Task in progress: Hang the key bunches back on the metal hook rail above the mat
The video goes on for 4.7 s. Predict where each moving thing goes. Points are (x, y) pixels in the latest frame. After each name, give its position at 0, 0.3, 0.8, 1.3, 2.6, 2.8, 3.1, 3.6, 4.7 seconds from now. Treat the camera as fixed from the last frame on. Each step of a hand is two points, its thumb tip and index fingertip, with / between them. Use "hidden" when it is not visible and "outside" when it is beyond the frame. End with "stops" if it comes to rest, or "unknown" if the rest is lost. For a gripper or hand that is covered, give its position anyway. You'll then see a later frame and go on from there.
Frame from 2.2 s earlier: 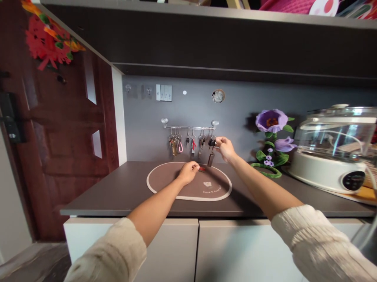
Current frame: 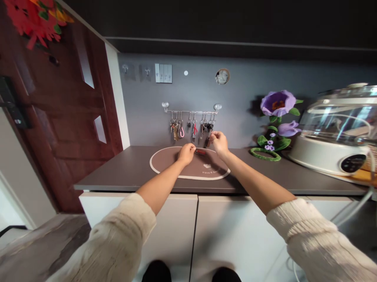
keys with orange-red tag: (200, 151) (200, 151) (199, 152) (198, 152) (193, 152) (195, 153) (197, 152) (197, 151) (209, 141)
right hand: (212, 135)/(210, 133) (209, 147)/(206, 146) (202, 154)/(202, 154) (201, 154)/(203, 157) (200, 150)/(199, 152) (199, 148)/(198, 148) (198, 147)/(197, 146) (199, 147)/(199, 149) (211, 136)/(211, 139)

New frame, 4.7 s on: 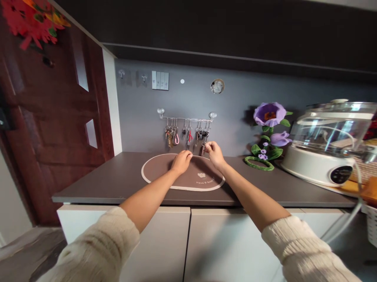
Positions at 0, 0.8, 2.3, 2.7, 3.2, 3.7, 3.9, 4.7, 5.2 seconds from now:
keys with orange-red tag: (203, 149) (211, 133) (210, 134) (210, 134) (210, 134) (209, 132) (207, 131) (212, 124) (204, 149)
keys with tan strap: (168, 137) (168, 137) (168, 137) (168, 137) (168, 137) (171, 133) (171, 131) (174, 118) (176, 143)
small silver keys on ring: (173, 133) (173, 133) (173, 133) (173, 133) (173, 133) (175, 132) (174, 131) (176, 117) (179, 143)
keys with pink loop: (176, 139) (176, 139) (176, 139) (176, 139) (176, 139) (178, 133) (177, 132) (177, 128) (172, 153)
black and silver key bunch: (199, 136) (199, 136) (199, 136) (199, 136) (199, 136) (199, 134) (199, 133) (208, 124) (204, 129)
left hand: (191, 155)/(193, 157) (191, 154)/(192, 157) (188, 168)/(179, 143) (187, 170)/(177, 144) (175, 146)/(163, 135) (181, 135)/(169, 131) (180, 132)/(170, 131) (181, 122)/(176, 117) (179, 150)/(179, 143)
right hand: (206, 144)/(206, 146) (213, 129)/(212, 129) (200, 172)/(208, 147) (201, 170)/(210, 147) (205, 144)/(217, 135) (194, 135)/(212, 130) (196, 133)/(211, 129) (205, 126)/(211, 121) (200, 132)/(203, 126)

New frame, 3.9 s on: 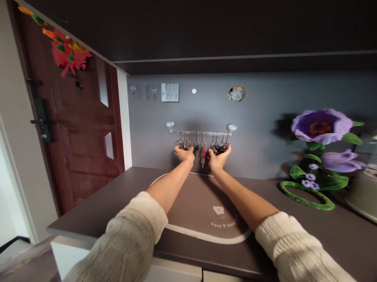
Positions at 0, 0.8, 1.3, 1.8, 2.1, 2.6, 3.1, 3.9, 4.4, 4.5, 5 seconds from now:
black keys with brown leather fob: (219, 150) (224, 149) (226, 161) (212, 207) stops
keys with orange-red tag: (224, 148) (231, 140) (220, 174) (202, 181) (202, 181) (202, 181) (202, 181) (202, 181) hidden hidden hidden
keys with tan strap: (181, 146) (184, 133) (186, 163) (183, 182) (181, 182) (178, 181) (179, 180) (178, 181) (177, 180) (178, 182) hidden
small silver keys on ring: (185, 146) (186, 132) (188, 163) (188, 183) (187, 183) (183, 182) hidden hidden hidden hidden hidden
keys with pink loop: (188, 147) (187, 144) (181, 175) (179, 188) hidden hidden hidden hidden hidden hidden hidden
keys with red charm: (203, 153) (203, 153) (203, 153) (203, 153) (203, 153) (203, 153) (202, 149) (208, 174) (214, 197) stops
black and silver key bunch: (214, 150) (226, 140) (221, 148) (189, 197) stops
left hand: (192, 147)/(180, 146) (192, 138)/(186, 131) (190, 171)/(189, 162) (182, 187)/(189, 179) (185, 186)/(187, 182) (181, 183)/(181, 181) (181, 183)/(182, 181) (181, 183)/(182, 181) (182, 183)/(181, 180) (181, 180)/(180, 181) (190, 174)/(180, 182)
right hand: (210, 149)/(230, 144) (222, 141)/(229, 135) (215, 150)/(218, 142) (213, 176)/(209, 168) (221, 178)/(217, 173) (202, 170)/(204, 170) (193, 149)/(204, 146) unknown

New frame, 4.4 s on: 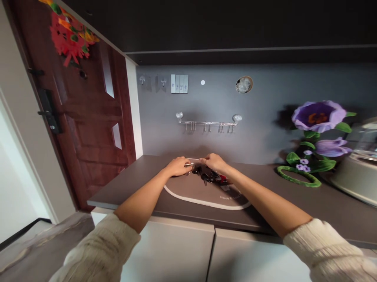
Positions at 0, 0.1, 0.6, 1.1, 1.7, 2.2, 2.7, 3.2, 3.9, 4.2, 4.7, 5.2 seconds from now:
keys with tan strap: (188, 165) (189, 167) hidden hidden (185, 173) (185, 173) (187, 173) (189, 170) (186, 164) (188, 163) (190, 161) (192, 164)
left hand: (193, 167)/(191, 166) (192, 165)/(190, 166) (205, 157)/(196, 165) (183, 156)/(180, 177) (192, 150)/(187, 160) (189, 163)/(189, 164) (187, 172)/(185, 171) (186, 163)/(185, 163) (188, 155)/(184, 155) (189, 155)/(185, 153) (186, 151)/(184, 152) (188, 160)/(187, 160)
right hand: (200, 159)/(204, 165) (202, 159)/(205, 164) (218, 151)/(220, 165) (238, 160)/(243, 184) (216, 151)/(213, 158) (198, 160)/(196, 159) (198, 165)/(195, 164) (199, 165)/(196, 164) (198, 165)/(196, 164) (195, 163)/(196, 161) (200, 158)/(198, 158) (204, 155)/(201, 154)

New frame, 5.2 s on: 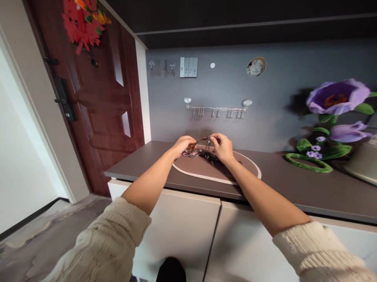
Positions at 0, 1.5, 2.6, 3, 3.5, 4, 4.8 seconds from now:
keys with tan strap: (201, 141) (197, 150) (194, 129) (191, 122) (191, 124) stops
left hand: (196, 142)/(196, 143) (202, 140)/(199, 142) (185, 129)/(186, 132) (183, 130)/(185, 133) (182, 129)/(184, 132) (184, 131)/(186, 133) (194, 145)/(195, 146)
right hand: (212, 137)/(209, 138) (203, 140)/(205, 142) (199, 118)/(201, 122) (195, 113)/(195, 116) (196, 116)/(196, 117) (198, 117)/(196, 119) (207, 143)/(204, 142)

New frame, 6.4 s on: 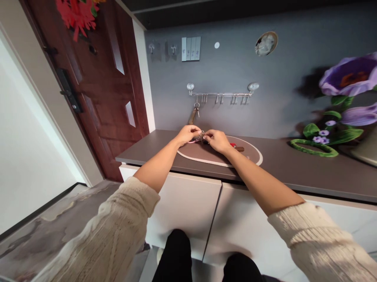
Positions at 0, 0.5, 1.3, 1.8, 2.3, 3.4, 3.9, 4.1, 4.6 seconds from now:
small silver keys on ring: (201, 136) (201, 134) (203, 133) (205, 132) (209, 124) (201, 108) stops
left hand: (203, 132)/(201, 133) (202, 130)/(201, 131) (204, 130)/(202, 131) (204, 130)/(204, 129) (201, 128)/(200, 131) (195, 127)/(196, 131) stops
right hand: (205, 137)/(203, 136) (204, 133)/(201, 132) (205, 131)/(205, 133) (208, 129)/(208, 131) (212, 123)/(211, 126) (205, 102)/(203, 104) (204, 105)/(202, 107) (205, 106)/(203, 108) (209, 110)/(206, 110)

